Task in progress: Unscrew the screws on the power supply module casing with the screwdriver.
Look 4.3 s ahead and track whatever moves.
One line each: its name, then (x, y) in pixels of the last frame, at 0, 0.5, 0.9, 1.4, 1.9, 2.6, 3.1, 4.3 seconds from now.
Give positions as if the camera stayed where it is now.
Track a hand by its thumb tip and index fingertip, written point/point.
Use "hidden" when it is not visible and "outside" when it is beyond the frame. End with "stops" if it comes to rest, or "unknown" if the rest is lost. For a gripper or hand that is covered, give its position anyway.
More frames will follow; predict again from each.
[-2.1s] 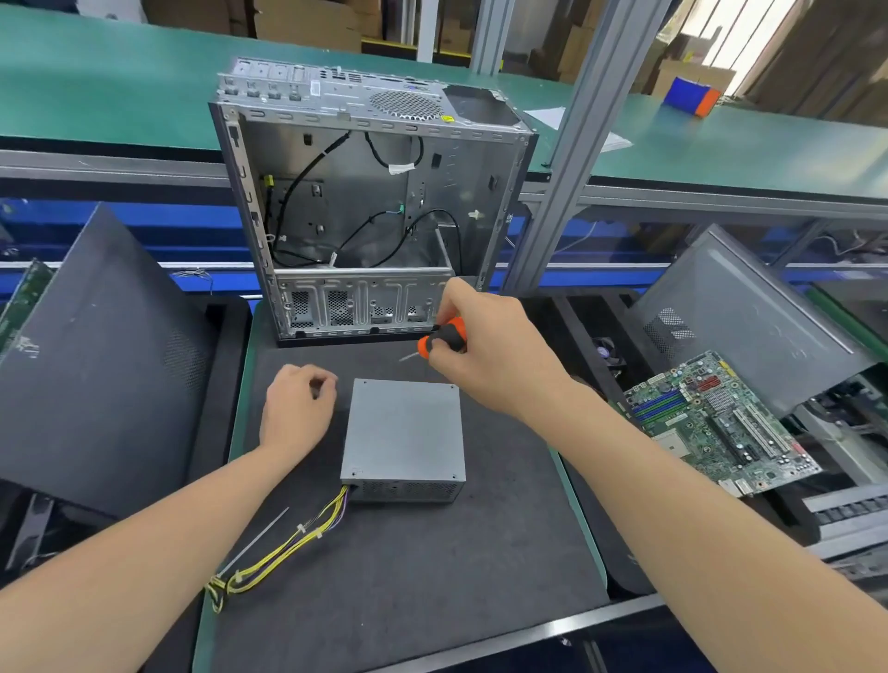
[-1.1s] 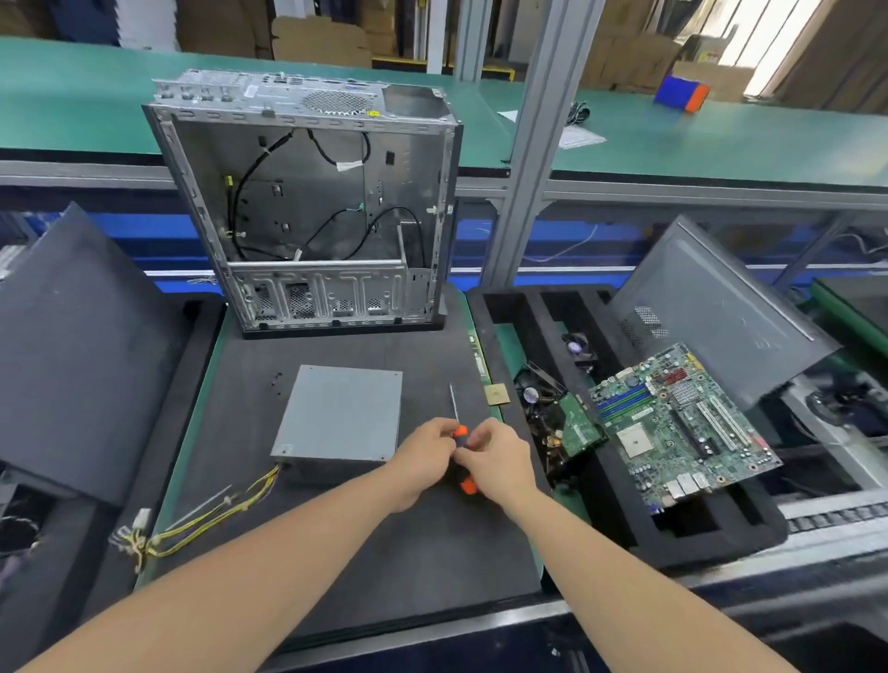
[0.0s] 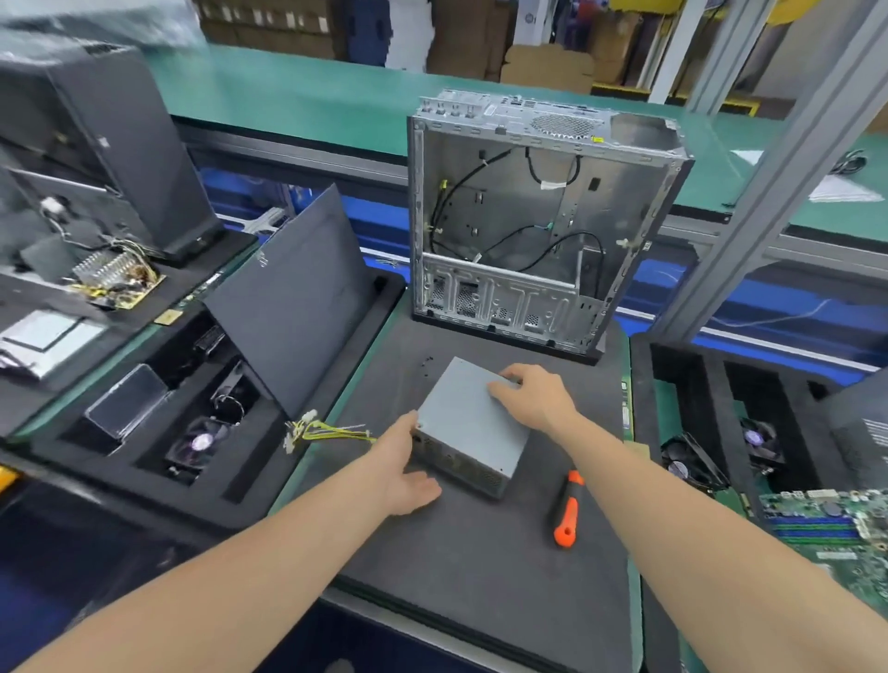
power supply unit with circuit board and yellow wires: (470, 430) (486, 435) (458, 408) (452, 413) (453, 414) (435, 414) (450, 409) (451, 436)
grey metal power supply cover: (473, 415) (490, 428) (453, 412) (443, 423) (443, 427) (426, 424) (446, 407) (454, 422)
left hand: (435, 417)/(428, 448) (435, 401)/(439, 408) (427, 352)/(428, 352) (427, 369)/(419, 355) (421, 367)/(423, 359) (408, 363)/(423, 380) (401, 368)/(413, 381) (458, 461)/(483, 385)
right hand: (495, 383)/(498, 377) (516, 371)/(526, 405) (507, 354)/(513, 396) (502, 375)/(511, 412) (499, 380)/(504, 406) (424, 440)/(446, 349) (453, 393)/(486, 361) (498, 384)/(498, 395)

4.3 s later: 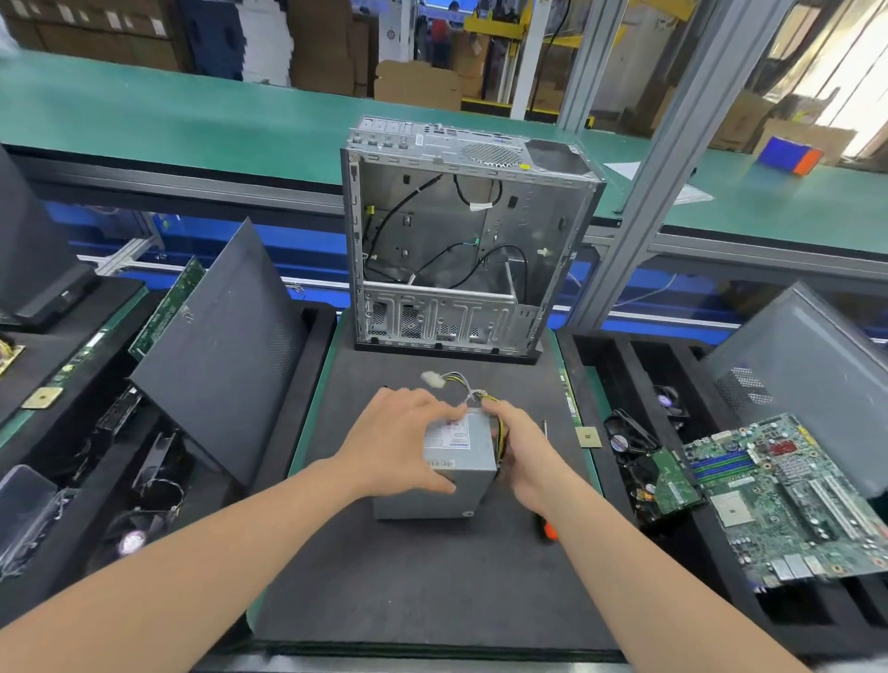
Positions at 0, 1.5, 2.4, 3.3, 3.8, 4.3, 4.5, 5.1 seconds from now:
power supply unit with circuit board and yellow wires: (441, 465) (432, 463) (433, 463) (434, 461) (441, 471) (436, 481) (432, 482) (425, 503)
grey metal power supply cover: (447, 451) (432, 449) (433, 449) (437, 451) (448, 480) (433, 479) (427, 479) (418, 485)
left hand: (458, 488)/(460, 407) (398, 412)/(394, 388) (402, 412)/(398, 385) (398, 401)/(405, 416) (381, 446)/(415, 462) (388, 509)/(416, 515) (373, 510)/(395, 525) (405, 505)/(409, 411)
right hand: (476, 404)/(472, 413) (462, 417)/(476, 384) (468, 420)/(486, 386) (483, 478)/(473, 460) (494, 419)/(485, 449) (450, 406)/(466, 425) (438, 405)/(458, 420) (424, 417)/(446, 422)

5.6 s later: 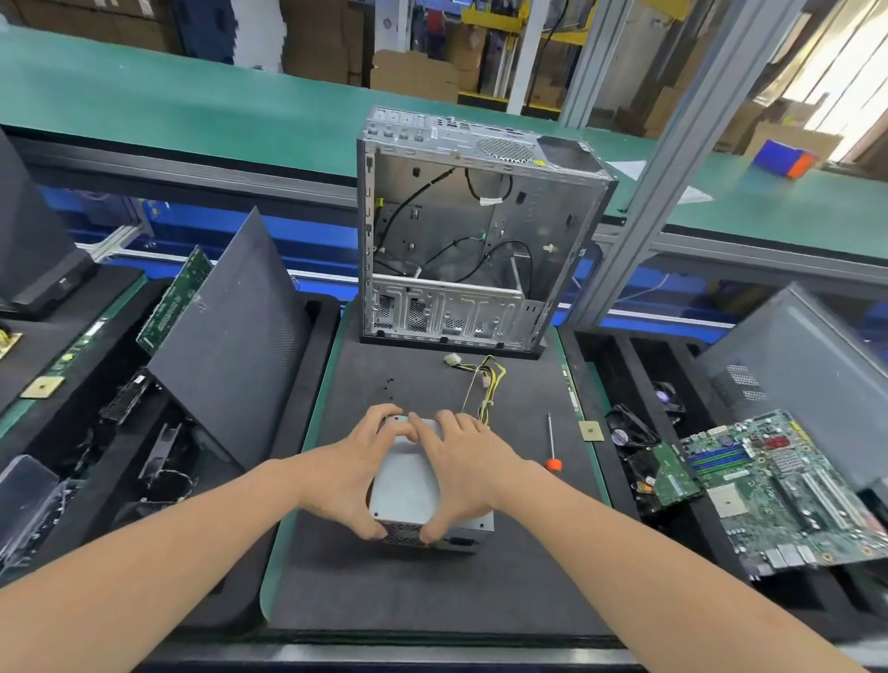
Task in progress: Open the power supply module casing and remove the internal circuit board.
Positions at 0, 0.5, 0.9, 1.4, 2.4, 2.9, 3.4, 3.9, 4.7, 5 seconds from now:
grey metal power supply cover: (423, 482) (418, 477) (421, 466) (438, 404) (398, 338) (366, 337) (344, 345) (339, 356) (356, 385) (364, 386)
left hand: (383, 535)/(421, 432) (383, 532)/(421, 429) (390, 535)/(417, 416) (420, 452)/(420, 362) (363, 322)/(380, 335) (317, 313)/(330, 328) (303, 317)/(295, 329) (300, 323)/(297, 341) (331, 343)/(320, 361) (322, 347)/(325, 370)
right hand: (426, 541)/(412, 418) (433, 529)/(415, 427) (432, 517)/(418, 411) (442, 447)/(431, 360) (426, 312)/(454, 288) (431, 346)/(419, 354) (389, 408)/(381, 375) (392, 389)/(390, 387) (439, 394)/(437, 390) (454, 391)/(446, 392)

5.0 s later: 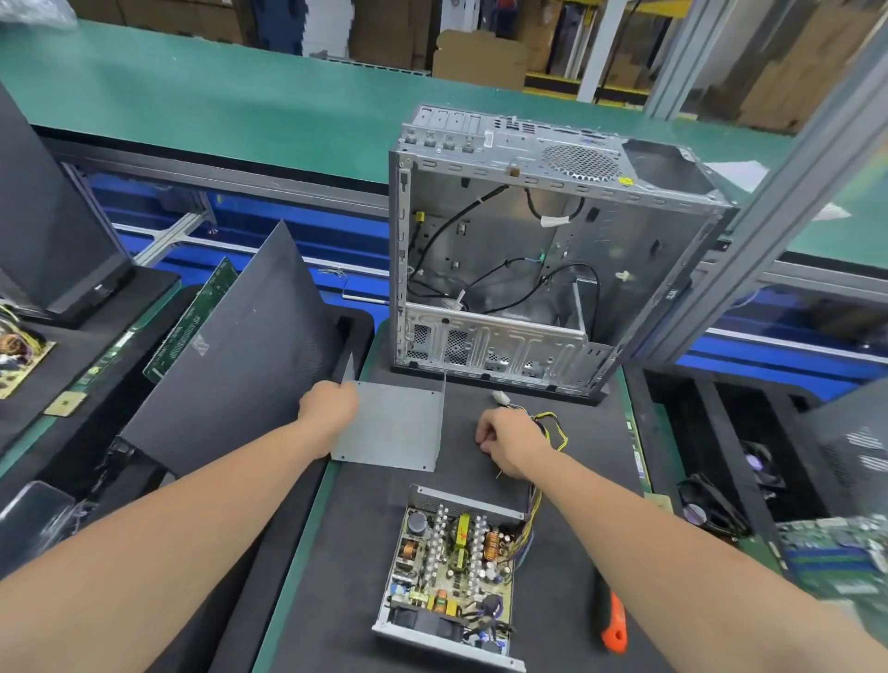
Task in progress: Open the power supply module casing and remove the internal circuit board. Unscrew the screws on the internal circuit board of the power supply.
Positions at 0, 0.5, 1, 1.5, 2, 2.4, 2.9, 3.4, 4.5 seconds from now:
orange and black screwdriver: (612, 615) (612, 615) (612, 615) (612, 615) (620, 536) (508, 519) (427, 476) (410, 458) (558, 493)
power supply unit with circuit board and yellow wires: (454, 576) (454, 576) (454, 576) (453, 581) (456, 605) (462, 635) (447, 605) (441, 594) (467, 620)
left hand: (345, 383)/(348, 407) (376, 389)/(363, 361) (448, 449)/(462, 455) (451, 491)/(463, 502) (414, 474)/(435, 488) (358, 496)/(378, 460) (373, 515)/(404, 497) (401, 530)/(414, 523) (448, 511)/(456, 504)
right hand: (492, 442)/(483, 441) (498, 435)/(485, 436) (516, 451)/(484, 445) (586, 547)/(577, 527) (612, 563)/(622, 540) (506, 502)/(506, 493) (418, 457)/(433, 440) (401, 449)/(413, 428) (527, 477)/(554, 460)

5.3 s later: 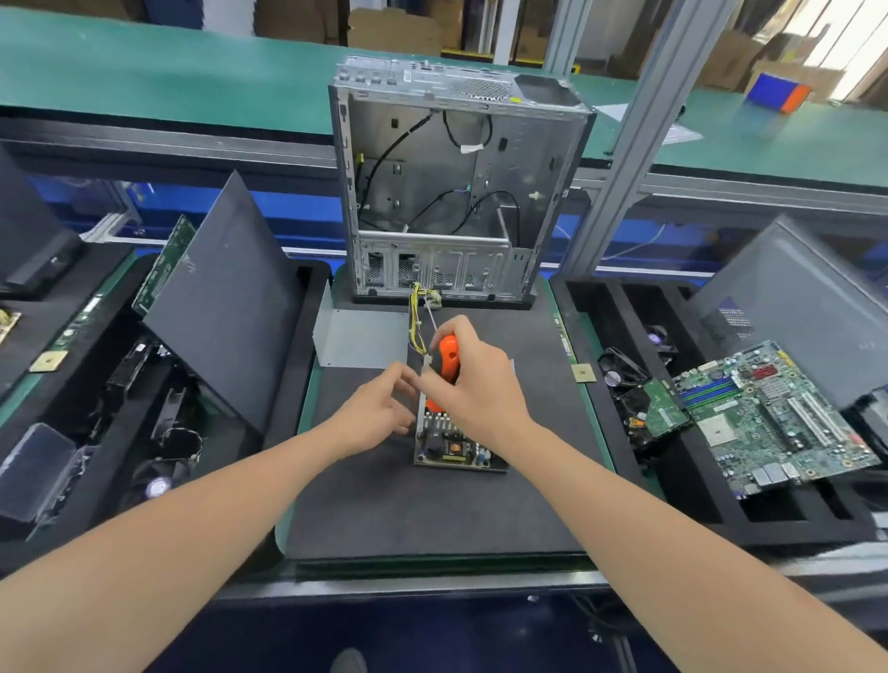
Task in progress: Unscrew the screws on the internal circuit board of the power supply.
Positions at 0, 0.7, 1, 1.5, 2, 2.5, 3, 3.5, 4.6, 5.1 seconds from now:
orange and black screwdriver: (445, 366) (444, 385) (445, 386) (443, 386) (437, 392) (440, 400) (418, 417) (426, 395) (415, 385) (426, 391)
power supply unit with circuit board and yellow wires: (461, 433) (460, 439) (460, 439) (460, 439) (462, 442) (471, 437) (439, 435) stops
left hand: (405, 417)/(418, 390) (398, 465)/(411, 434) (395, 467)/(411, 434) (407, 469)/(413, 434) (424, 471)/(416, 434) (421, 451)/(421, 419) (428, 428)/(426, 421) (444, 421)/(444, 424) (433, 419)/(441, 435) (444, 415)/(434, 436)
right hand: (423, 371)/(438, 351) (423, 388)/(435, 368) (425, 388)/(437, 371) (423, 389)/(435, 372) (417, 400)/(427, 379) (441, 412)/(426, 402) (397, 380)/(434, 382) (433, 412)/(425, 408) (406, 372)/(429, 372) (425, 401)/(428, 395)

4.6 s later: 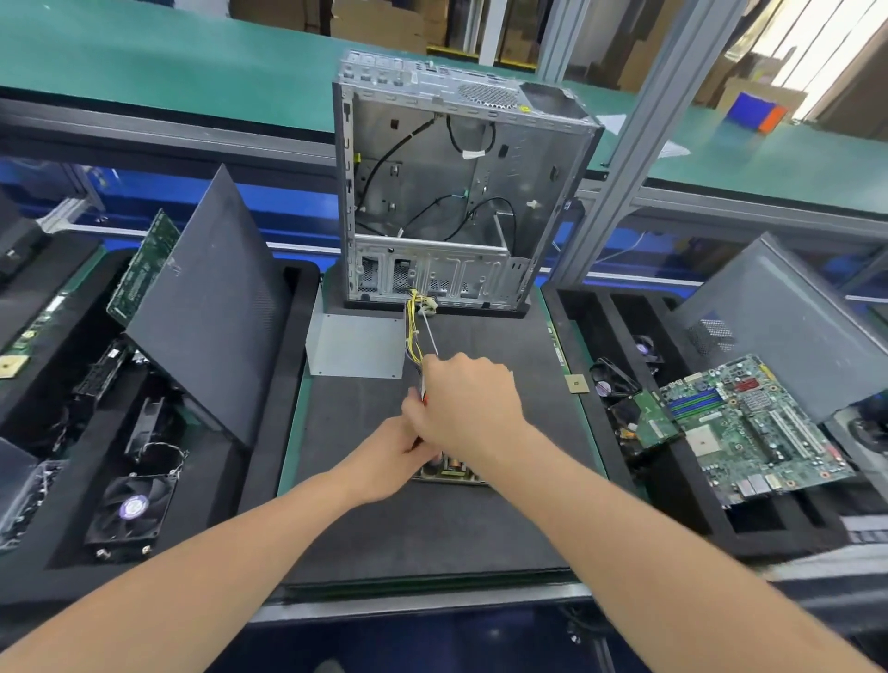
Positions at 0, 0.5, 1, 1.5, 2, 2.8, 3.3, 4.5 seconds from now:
orange and black screwdriver: (422, 402) (433, 409) (433, 411) (433, 414) (423, 396) (431, 408) (437, 416) (430, 434)
left hand: (436, 435)/(444, 452) (449, 432)/(436, 452) (438, 438)/(437, 458) (455, 436)/(444, 457) (440, 437)/(442, 456) (441, 444)/(437, 456) (453, 441)/(445, 457) (452, 437)/(443, 449)
right hand: (412, 388)/(437, 389) (431, 419)/(435, 413) (419, 383)/(429, 392) (429, 423)/(434, 417) (422, 397)/(431, 398) (423, 395)/(432, 400) (428, 432)/(435, 428) (409, 385)/(451, 382)

